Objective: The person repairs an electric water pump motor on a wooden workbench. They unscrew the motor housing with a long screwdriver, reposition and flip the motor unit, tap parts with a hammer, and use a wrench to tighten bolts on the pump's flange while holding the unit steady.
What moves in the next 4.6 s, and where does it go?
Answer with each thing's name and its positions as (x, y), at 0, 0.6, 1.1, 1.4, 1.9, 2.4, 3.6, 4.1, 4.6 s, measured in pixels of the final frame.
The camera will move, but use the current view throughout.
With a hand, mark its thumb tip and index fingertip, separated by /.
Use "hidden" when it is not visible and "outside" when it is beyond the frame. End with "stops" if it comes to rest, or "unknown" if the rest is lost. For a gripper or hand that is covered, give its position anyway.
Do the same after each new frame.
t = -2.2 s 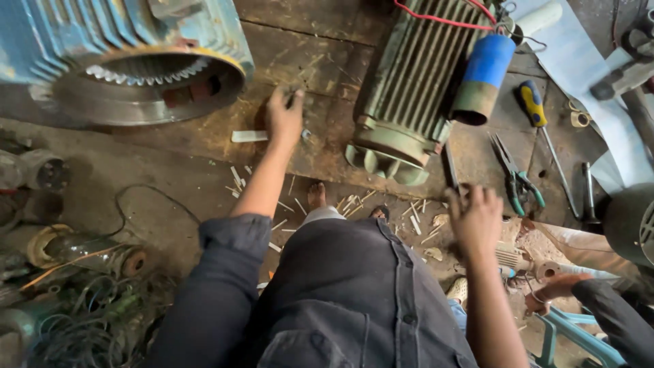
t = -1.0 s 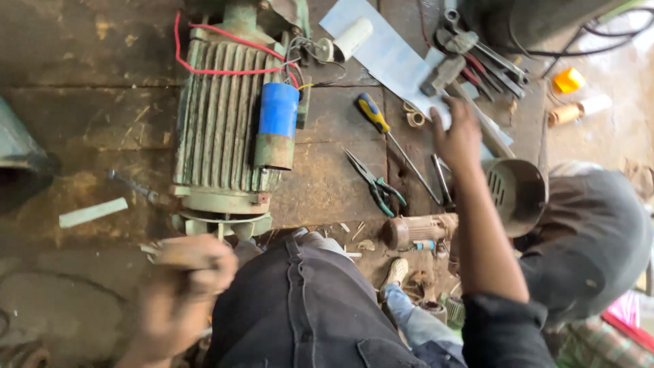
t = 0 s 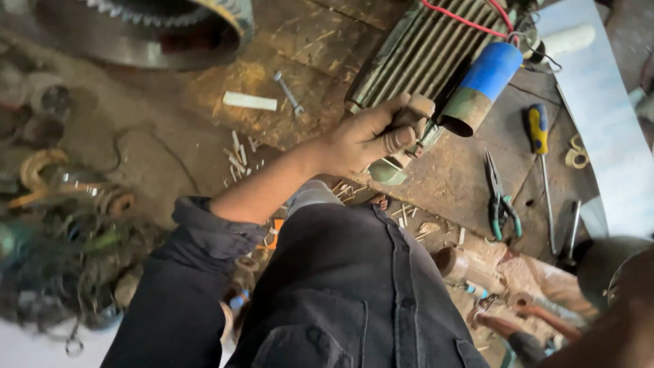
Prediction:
hammer with wooden handle: (615, 178) (516, 325) (499, 232) (439, 359) (475, 310) (470, 311) (464, 232) (454, 199) (453, 188)
flat steel chisel: (409, 116) (452, 159) (449, 174) (452, 178) (452, 166) (450, 165) (288, 74) (311, 114) (321, 109)
left hand: (413, 136)/(430, 115) (422, 167)/(442, 158) (419, 169)/(439, 168) (424, 177)/(411, 170) (424, 169)/(445, 159) (428, 171)/(458, 156) (300, 82)/(297, 101) (315, 131)/(315, 110) (314, 123)/(317, 102)

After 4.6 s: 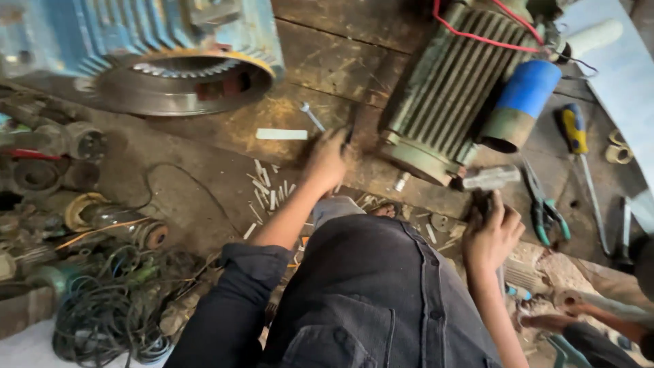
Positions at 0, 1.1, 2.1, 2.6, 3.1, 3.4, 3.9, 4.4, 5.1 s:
hammer with wooden handle: (490, 196) (498, 208) (507, 206) (507, 206) (507, 206) (507, 206) (507, 206) (554, 198) (580, 194)
flat steel chisel: (348, 133) (357, 151) stops
small open-end wrench: (315, 120) hidden (470, 247) (505, 236) (509, 223) (488, 217) hidden hidden (420, 220)
green-handled long-nose pliers: (543, 206) (543, 206) (543, 206) (543, 206) (543, 206) (543, 206) (543, 206) (577, 212) (613, 204)
left hand: (343, 147)/(344, 127) (323, 142)/(333, 129) (434, 0)/outside (447, 3)/outside (433, 0)/outside outside (547, 252)/(544, 229) (478, 184)/(460, 167) (412, 61)/(407, 47)
right hand: (477, 212)/(497, 192) (492, 215)/(513, 205) (468, 256)/(460, 249) (515, 251)/(505, 243) (528, 238)/(521, 234) (490, 223)/(512, 224) (480, 231)/(495, 221) (532, 216)/(555, 227) (416, 211)/(409, 224)

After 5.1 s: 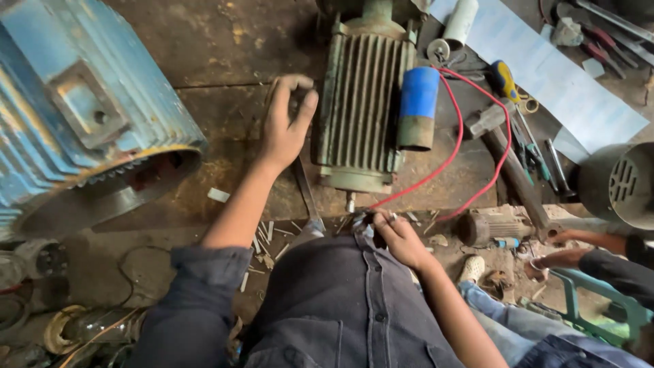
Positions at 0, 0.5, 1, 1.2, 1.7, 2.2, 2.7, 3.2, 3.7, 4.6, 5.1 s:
green electric pump motor: (366, 82) (366, 82) (366, 82) (384, 95) (412, 103) (408, 112) (426, 117) stops
small open-end wrench: (388, 219) hidden hidden hidden hidden hidden hidden (381, 161) (383, 148) (383, 167) (382, 159)
left hand: (314, 96)/(306, 84) (317, 19)/(303, 5) unknown
right hand: (378, 216)/(377, 230) (343, 201)/(344, 222) (339, 223)/(344, 239) (375, 232)/(379, 245) (437, 229)/(422, 229) (491, 200)/(483, 195) (528, 166)/(529, 169) (383, 178)/(389, 166) (375, 166)/(387, 168) (383, 175)/(386, 168) (373, 180)/(379, 171)

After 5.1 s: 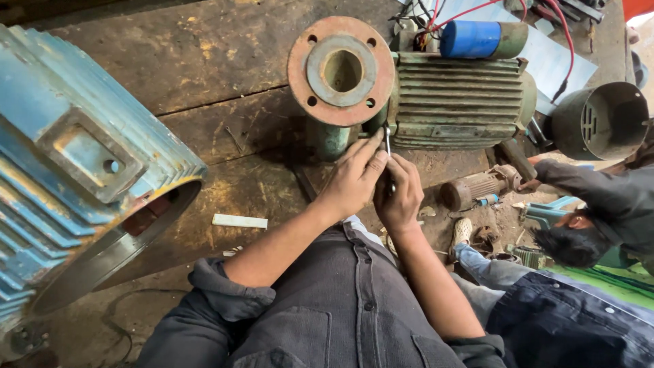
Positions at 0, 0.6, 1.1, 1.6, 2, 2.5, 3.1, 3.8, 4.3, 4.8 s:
small open-end wrench: (388, 146) (384, 156) (383, 154) (410, 162) (381, 143) (383, 135) (474, 100) hidden hidden (374, 31)
left hand: (382, 153)/(382, 131) (383, 149)/(381, 131) (391, 149)/(381, 126) (377, 152)/(376, 131) (378, 151)/(376, 131) (384, 154)/(378, 130) (384, 147)/(383, 131) (361, 51)/(357, 22) (368, 46)/(325, 1) (362, 42)/(335, 9)
right hand: (383, 168)/(389, 158) (374, 163)/(381, 155) (386, 142)/(375, 150) (394, 154)/(400, 162) (363, 171)/(367, 160) (369, 161)/(368, 149) (451, 73)/(455, 78) (403, 7)/outside outside outside

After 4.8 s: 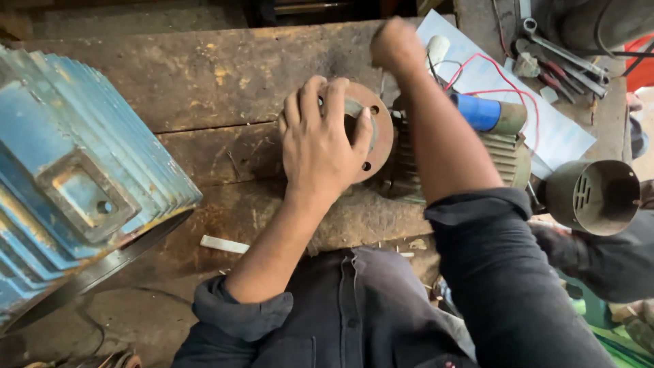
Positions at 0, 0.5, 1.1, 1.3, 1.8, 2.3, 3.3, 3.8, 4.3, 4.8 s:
small open-end wrench: (383, 82) (384, 81) (385, 81) (386, 81) (428, 146) (458, 148) (379, 201) (386, 191) (374, 238) (391, 223)
left hand: (365, 112)/(343, 80) (367, 112)/(345, 83) (364, 112)/(344, 85) (364, 109)/(345, 85) (392, 89)/(390, 90) (372, 91)/(371, 91) (383, 112)/(386, 106) (379, 112)/(386, 102) (379, 112)/(387, 99) (422, 75)/(410, 60)
right hand: (377, 35)/(379, 35) (413, 76)/(406, 63) (387, 50)/(394, 49) (383, 20)/(388, 27) (437, 156)/(442, 143) (448, 167)/(459, 175) (369, 214)/(379, 212) (388, 204)/(394, 207) (378, 244)/(382, 243) (399, 236)/(401, 223)

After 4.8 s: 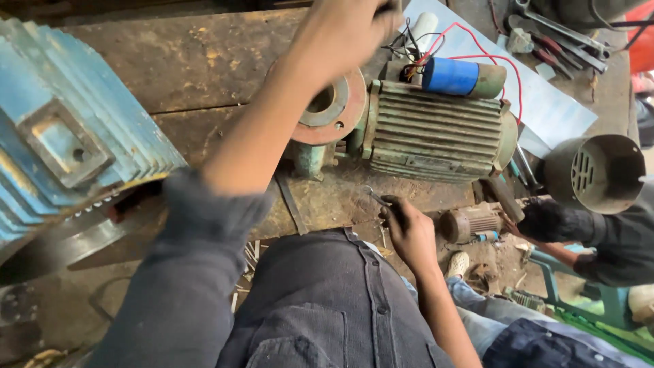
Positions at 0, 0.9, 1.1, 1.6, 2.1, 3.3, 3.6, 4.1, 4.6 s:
small open-end wrench: (378, 198) (399, 190) (378, 191) (336, 167) (341, 164) (353, 166) (352, 170) (346, 168) (339, 166)
left hand: (395, 35)/(383, 22) (361, 164)/(356, 152) (371, 192)/(366, 189) (342, 173)/(340, 165) (350, 171)/(348, 163) (355, 169)/(357, 171) (353, 176)/(353, 170) (339, 173)/(340, 166) (340, 178)/(335, 167)
right hand: (386, 211)/(388, 198) (410, 199)/(411, 194) (391, 198)/(390, 192) (462, 116)/(463, 115) (463, 105)/(469, 103) (457, 107)/(461, 110) (455, 107)/(459, 110) (442, 98)/(451, 102) (444, 104)/(451, 109)

